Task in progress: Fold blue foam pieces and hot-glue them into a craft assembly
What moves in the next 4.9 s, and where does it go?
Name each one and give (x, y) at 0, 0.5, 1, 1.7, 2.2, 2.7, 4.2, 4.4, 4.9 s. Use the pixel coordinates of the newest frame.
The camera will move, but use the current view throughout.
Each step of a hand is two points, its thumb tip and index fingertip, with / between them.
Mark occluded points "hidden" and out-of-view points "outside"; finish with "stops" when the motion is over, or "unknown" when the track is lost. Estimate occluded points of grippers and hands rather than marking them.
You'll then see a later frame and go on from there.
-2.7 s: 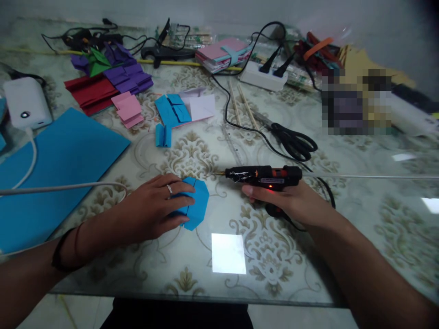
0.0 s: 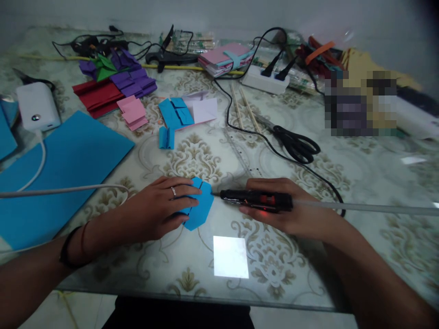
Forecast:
black hot glue gun: (255, 199) (248, 195) (245, 194) (252, 196) (256, 199) (252, 200) (250, 203) (245, 204) (249, 200)
right hand: (239, 207)/(259, 211) (233, 199)/(250, 206) (229, 199)/(249, 207) (235, 202)/(249, 208) (239, 207)/(255, 211) (234, 207)/(248, 212) (233, 207)/(252, 215) (228, 206)/(246, 216) (231, 202)/(249, 210)

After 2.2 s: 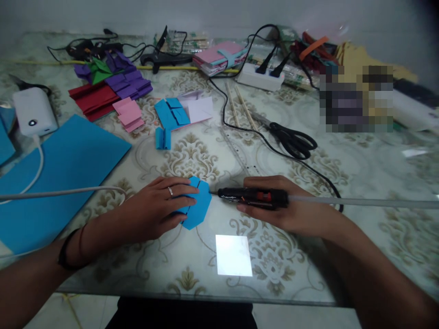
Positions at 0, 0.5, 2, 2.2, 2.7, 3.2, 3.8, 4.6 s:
black hot glue gun: (252, 196) (249, 198) (247, 201) (242, 202) (246, 197) (253, 202) (239, 202) (246, 196)
right hand: (236, 204)/(252, 208) (231, 204)/(245, 209) (230, 204)/(249, 212) (225, 204)/(243, 213) (228, 200)/(247, 207) (237, 209)/(246, 213) (224, 205)/(242, 215) (229, 201)/(245, 209)

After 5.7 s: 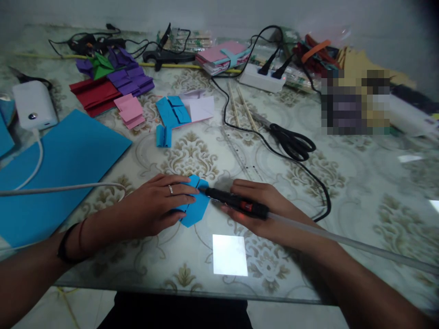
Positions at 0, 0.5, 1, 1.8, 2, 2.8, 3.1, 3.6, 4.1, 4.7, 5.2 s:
black hot glue gun: (237, 202) (241, 197) (248, 202) (240, 197) (244, 198) (238, 202) (240, 197) (251, 202) (238, 201) (247, 193) (252, 189)
left hand: (183, 210)/(195, 205) (183, 211)/(194, 205) (183, 212)/(195, 204) (183, 211)/(196, 205) (184, 212)/(196, 205) (183, 210)/(195, 205) (183, 210)/(195, 205) (183, 211)/(196, 205) (182, 210)/(195, 204) (183, 211)/(196, 204) (181, 201)/(192, 187)
right hand: (221, 204)/(237, 213) (226, 201)/(242, 210) (232, 205)/(251, 215) (225, 201)/(243, 208) (230, 200)/(245, 209) (223, 204)/(241, 212) (225, 201)/(245, 209) (233, 206)/(249, 213) (222, 203)/(240, 212) (229, 200)/(244, 204) (230, 199)/(241, 202)

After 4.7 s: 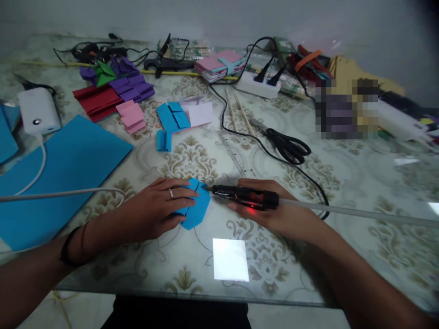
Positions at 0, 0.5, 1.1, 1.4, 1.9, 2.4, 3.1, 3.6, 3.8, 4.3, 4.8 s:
black hot glue gun: (246, 196) (251, 191) (249, 198) (243, 206) (243, 211) (249, 209) (245, 207) (243, 192) (245, 193) (239, 198) (235, 201)
blue folded octagonal piece: (193, 204) (191, 197) (192, 211) (190, 212) (190, 211) (190, 211) (192, 213) (191, 213) (189, 212) stops
left hand: (184, 214)/(196, 207) (182, 204)/(192, 190) (171, 207)/(194, 205) (167, 206)/(195, 207) (177, 216)/(200, 209) (181, 219)/(196, 209) (175, 216)/(197, 210) (170, 217)/(195, 225) (180, 231)/(193, 230) (170, 215)/(187, 221) (169, 216)/(189, 222)
right hand: (228, 202)/(243, 207) (229, 201)/(240, 204) (228, 204)/(249, 211) (226, 211)/(245, 218) (227, 217)/(248, 222) (236, 217)/(254, 222) (228, 216)/(248, 221) (228, 201)/(244, 204) (228, 202)/(243, 205) (227, 206)/(241, 209) (222, 209)/(240, 212)

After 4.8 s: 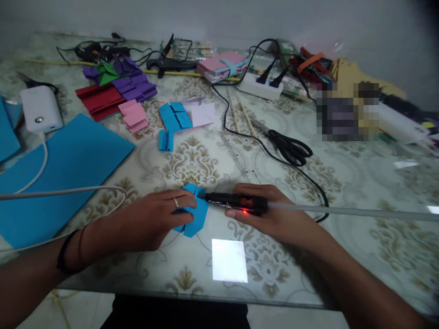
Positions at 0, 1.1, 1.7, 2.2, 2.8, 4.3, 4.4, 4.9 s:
right hand: (224, 210)/(242, 213) (229, 205)/(246, 211) (222, 209)/(243, 217) (228, 206)/(248, 214) (223, 205)/(243, 211) (226, 210)/(249, 216) (223, 209)/(244, 215) (231, 209)/(253, 215)

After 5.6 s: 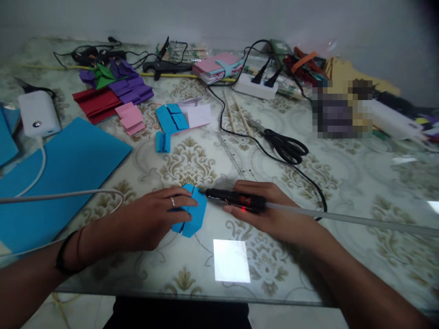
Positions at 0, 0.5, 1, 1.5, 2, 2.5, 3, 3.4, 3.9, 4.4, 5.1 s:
black hot glue gun: (236, 198) (233, 204) (240, 201) (248, 200) (231, 211) (239, 210) (230, 212) (233, 216) (238, 208) (230, 211) (236, 206)
blue folded octagonal piece: (189, 210) (189, 209) (189, 209) (186, 194) stops
left hand: (168, 216)/(188, 223) (168, 216)/(190, 223) (168, 217)/(189, 223) (177, 208)/(192, 205) stops
right hand: (223, 204)/(242, 210) (221, 210)/(243, 217) (227, 207)/(247, 214) (230, 206)/(250, 211) (219, 220)/(236, 223) (227, 218)/(249, 222) (219, 221)/(235, 224) (221, 225)/(240, 228) (225, 217)/(248, 222) (220, 219)/(235, 223) (223, 214)/(243, 220)

